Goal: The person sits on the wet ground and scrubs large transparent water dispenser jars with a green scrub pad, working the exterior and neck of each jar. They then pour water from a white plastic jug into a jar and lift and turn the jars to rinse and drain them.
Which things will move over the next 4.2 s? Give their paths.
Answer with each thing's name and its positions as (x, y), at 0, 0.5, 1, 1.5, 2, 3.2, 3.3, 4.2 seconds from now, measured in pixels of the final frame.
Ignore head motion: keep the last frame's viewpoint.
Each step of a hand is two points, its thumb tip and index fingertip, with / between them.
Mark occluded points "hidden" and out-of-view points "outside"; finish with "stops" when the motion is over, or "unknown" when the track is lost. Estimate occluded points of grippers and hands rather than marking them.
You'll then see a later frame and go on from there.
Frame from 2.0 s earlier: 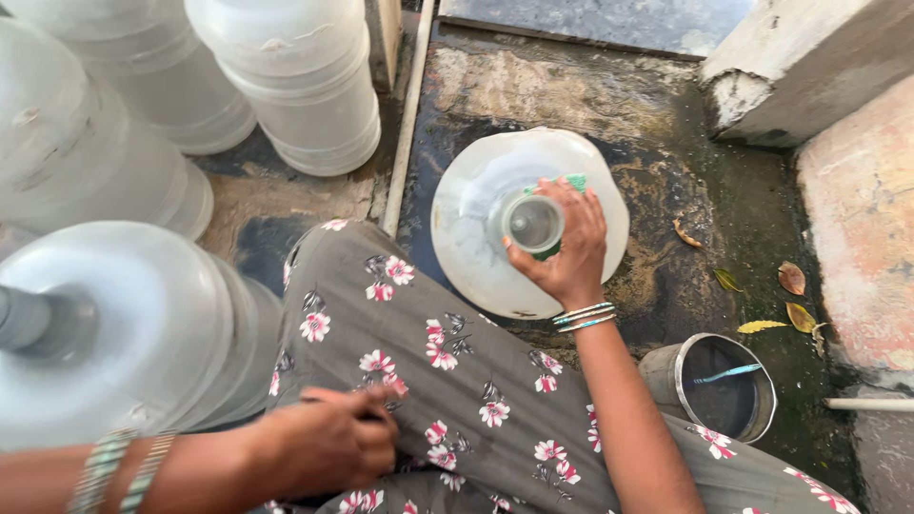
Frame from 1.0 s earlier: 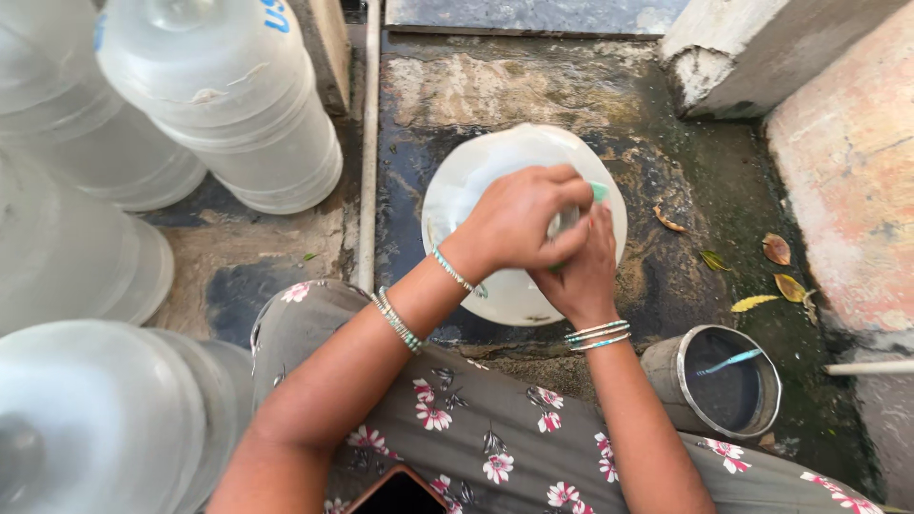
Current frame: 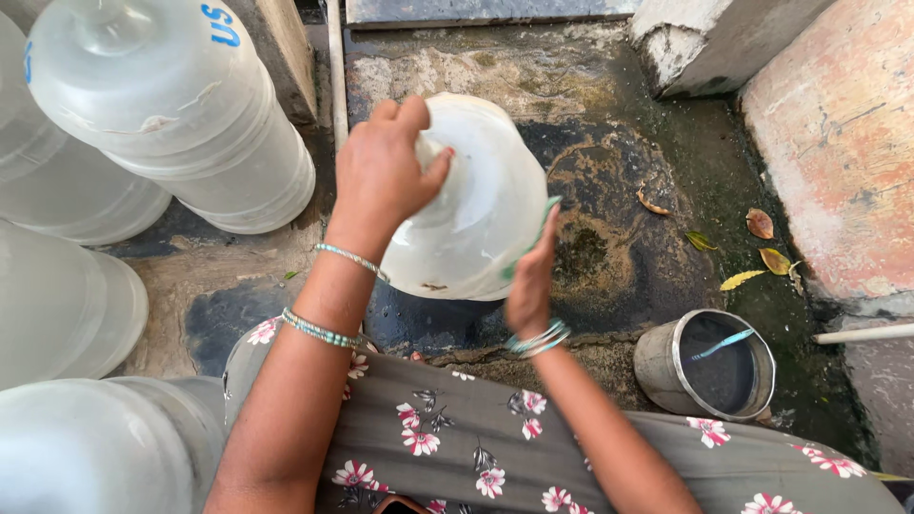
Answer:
large transparent water jar: (460, 200) (447, 187) (456, 203) (467, 193) (480, 208) (478, 234) (484, 234) (506, 246)
green scrub pad: (537, 236) (511, 239) (549, 215) (553, 294) (577, 307) (536, 203) (531, 201) (560, 232)
smartphone in copper case: (400, 507) (400, 507) (400, 507) (400, 507) (400, 507) (400, 507) (400, 507) outside
left hand: (448, 152)/(421, 128) (431, 134)/(409, 119) (446, 172)/(432, 149) (434, 161)/(436, 151) (424, 151)/(426, 144) unknown
right hand: (534, 256)/(554, 208) (467, 286)/(517, 227) (552, 251)/(564, 200) (582, 264)/(558, 274) (599, 277)/(565, 281) (484, 243)/(546, 173) (471, 256)/(534, 180) (468, 254)/(519, 195)

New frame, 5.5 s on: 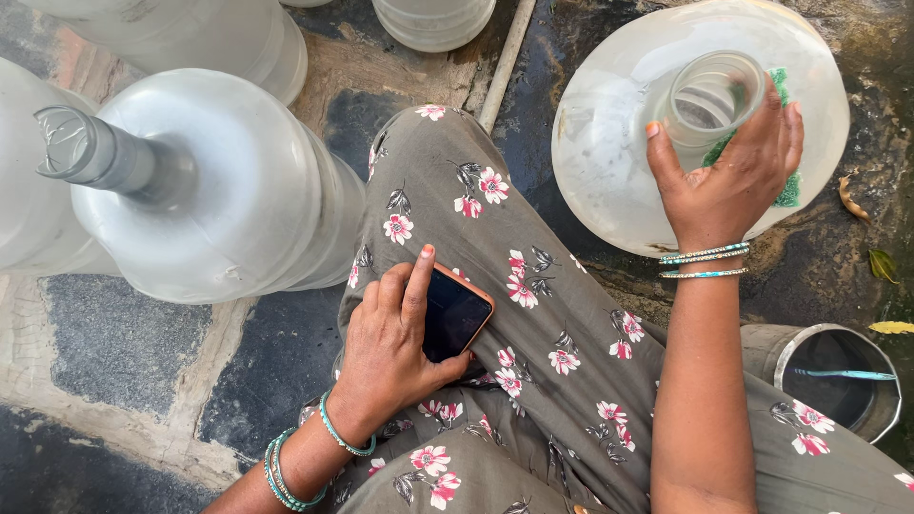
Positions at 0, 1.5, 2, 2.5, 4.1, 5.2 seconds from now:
large transparent water jar: (697, 131) (677, 124) (689, 83) (669, 74) (631, 113) (678, 98)
green scrub pad: (771, 140) (729, 136) (778, 106) (724, 82) (735, 216) hidden
smartphone in copper case: (440, 310) (449, 372) stops
left hand: (461, 362)/(423, 244) (692, 166)/(697, 85) (699, 6)/outside outside outside outside
right hand: (662, 144)/(767, 85) (604, 137)/(697, 72) (786, 135)/(780, 100) (770, 120)/(747, 66) (744, 208)/(755, 204) (769, 357)/(792, 357)

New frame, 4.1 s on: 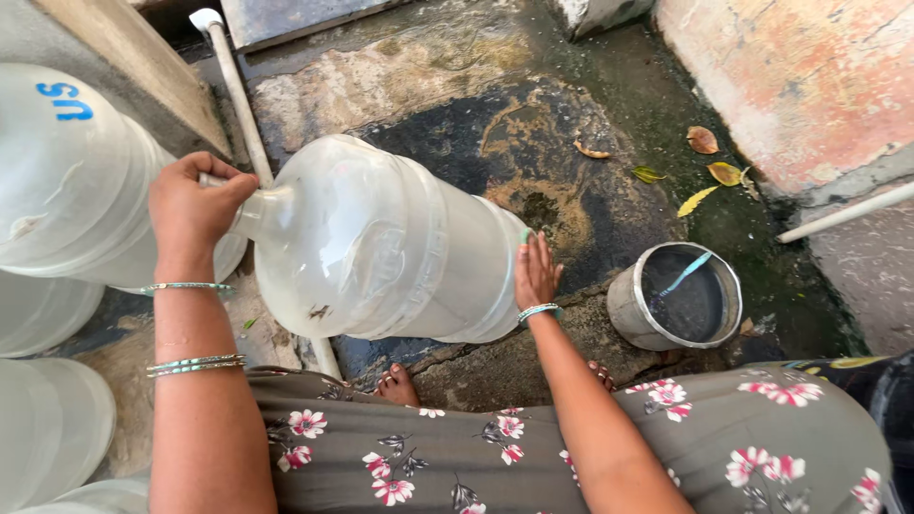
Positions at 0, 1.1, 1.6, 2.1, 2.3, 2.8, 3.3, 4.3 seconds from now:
large transparent water jar: (388, 243) (409, 214) (406, 216) (402, 219) (401, 219) (392, 221) (392, 217) (402, 224)
green scrub pad: (526, 240) hidden (712, 281) (527, 180) (415, 239) (510, 217) (423, 208) (562, 263)
left hand: (251, 182)/(236, 185) (288, 121)/(266, 117) unknown
right hand: (523, 235)/(532, 219) (641, 301)/(654, 286) (727, 241)/(709, 259) (527, 192)/(522, 163) (394, 276)/(425, 218) (505, 224)/(510, 195) (420, 267)/(429, 203) (575, 234)/(548, 241)

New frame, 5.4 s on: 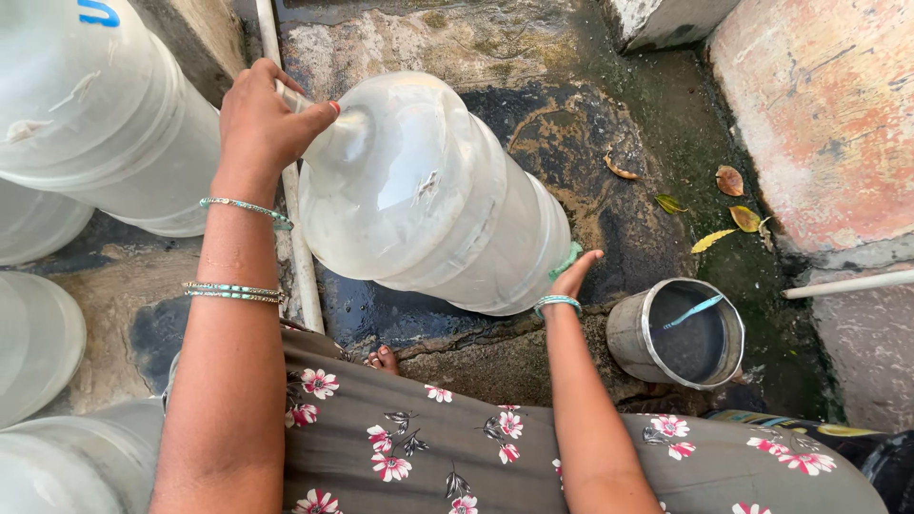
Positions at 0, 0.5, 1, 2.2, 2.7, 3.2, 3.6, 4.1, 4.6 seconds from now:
large transparent water jar: (428, 196) (429, 187) (435, 192) (450, 201) (458, 187) (467, 204) (467, 199) (455, 178) (446, 176)
green scrub pad: (566, 260) (522, 203) (530, 196) (547, 184) (445, 188) (485, 168) (408, 224) (474, 222) (481, 210)
left hand: (337, 109)/(288, 89) (343, 105)/(300, 93) (358, 112)/(322, 98) (421, 110)/(406, 81) (430, 110)/(406, 91) (445, 133)/(440, 110) (438, 122)/(419, 114) (399, 105)/(379, 95) (363, 101)/(345, 94)
right hand: (607, 245)/(593, 248) (509, 233)/(525, 199) (517, 234)/(533, 186) (585, 214)/(557, 149) (408, 259)/(436, 198) (401, 273)/(459, 168) (334, 265)/(337, 213) (437, 285)/(454, 241) (434, 282)/(486, 217)

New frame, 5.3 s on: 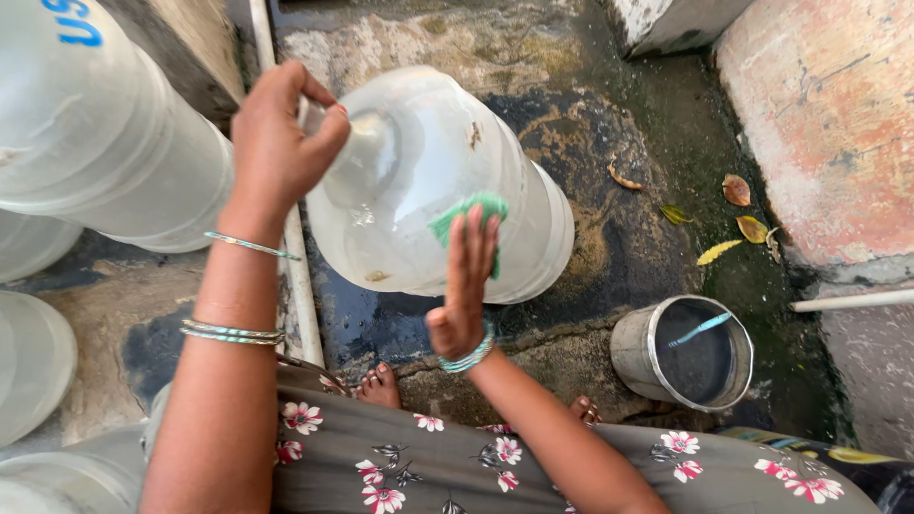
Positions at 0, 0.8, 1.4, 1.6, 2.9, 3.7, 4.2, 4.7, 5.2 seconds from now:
large transparent water jar: (436, 186) (430, 189) (427, 218) (428, 213) (436, 205) (432, 201) (433, 209) (442, 211) (458, 246)
green scrub pad: (470, 227) (535, 307) (552, 253) (481, 255) (527, 216) (456, 232) (506, 160) (387, 267) (526, 184)
left hand: (337, 112)/(317, 105) (336, 106)/(330, 101) (328, 109)/(303, 108) (325, 103)/(299, 103) (356, 118)/(322, 98) (348, 114)/(306, 99) (381, 135)/(357, 98) (408, 135)/(380, 112) (463, 184)/(443, 169)
right hand: (448, 303)/(478, 222) (606, 276)/(545, 268) (546, 261)/(549, 230) (489, 297)/(507, 230) (512, 265)/(528, 213) (419, 317)/(447, 245) (509, 235)/(506, 165) (334, 352)/(354, 274) (435, 269)/(486, 173)

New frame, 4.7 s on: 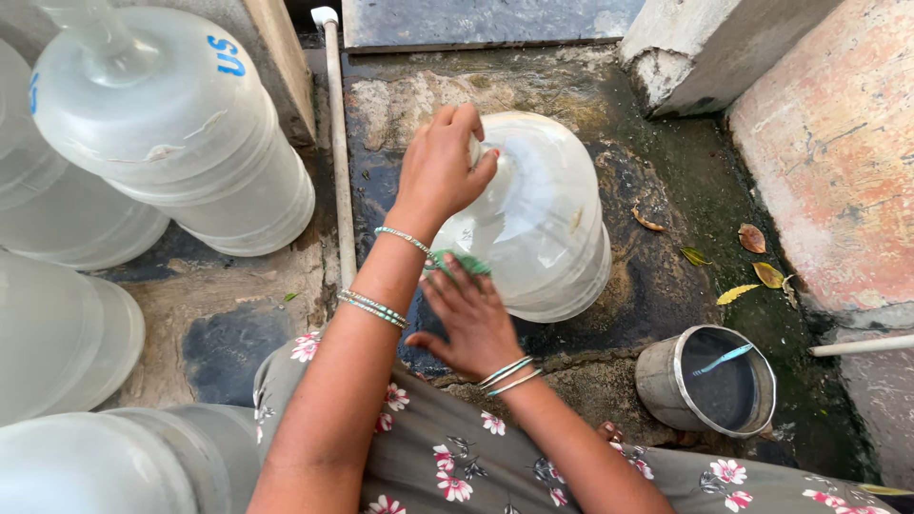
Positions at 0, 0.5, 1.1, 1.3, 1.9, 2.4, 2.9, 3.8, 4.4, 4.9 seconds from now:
large transparent water jar: (517, 217) (536, 241) (531, 224) (514, 215) (514, 204) (509, 207) (494, 233) (493, 231) (498, 229) (506, 236)
green scrub pad: (460, 266) (592, 197) (506, 234) (533, 224) (570, 220) (610, 288) (611, 292) (585, 241) (574, 351) (619, 318)
left hand: (496, 153)/(476, 134) (545, 190)/(529, 178) (494, 154)/(480, 148) (464, 143)/(451, 137) (449, 137)/(435, 131) (424, 142)/(415, 139) (420, 139)/(393, 141) (423, 131)/(386, 126) (418, 123)/(398, 126) (424, 135)/(402, 136)
right hand: (410, 336)/(429, 271) (508, 265)/(556, 188) (454, 295)/(483, 227) (498, 281)/(530, 229) (532, 271)/(571, 225) (652, 280)/(613, 283) (661, 288)/(610, 290) (579, 268)/(591, 237) (644, 324)/(577, 318) (671, 311)/(629, 308)

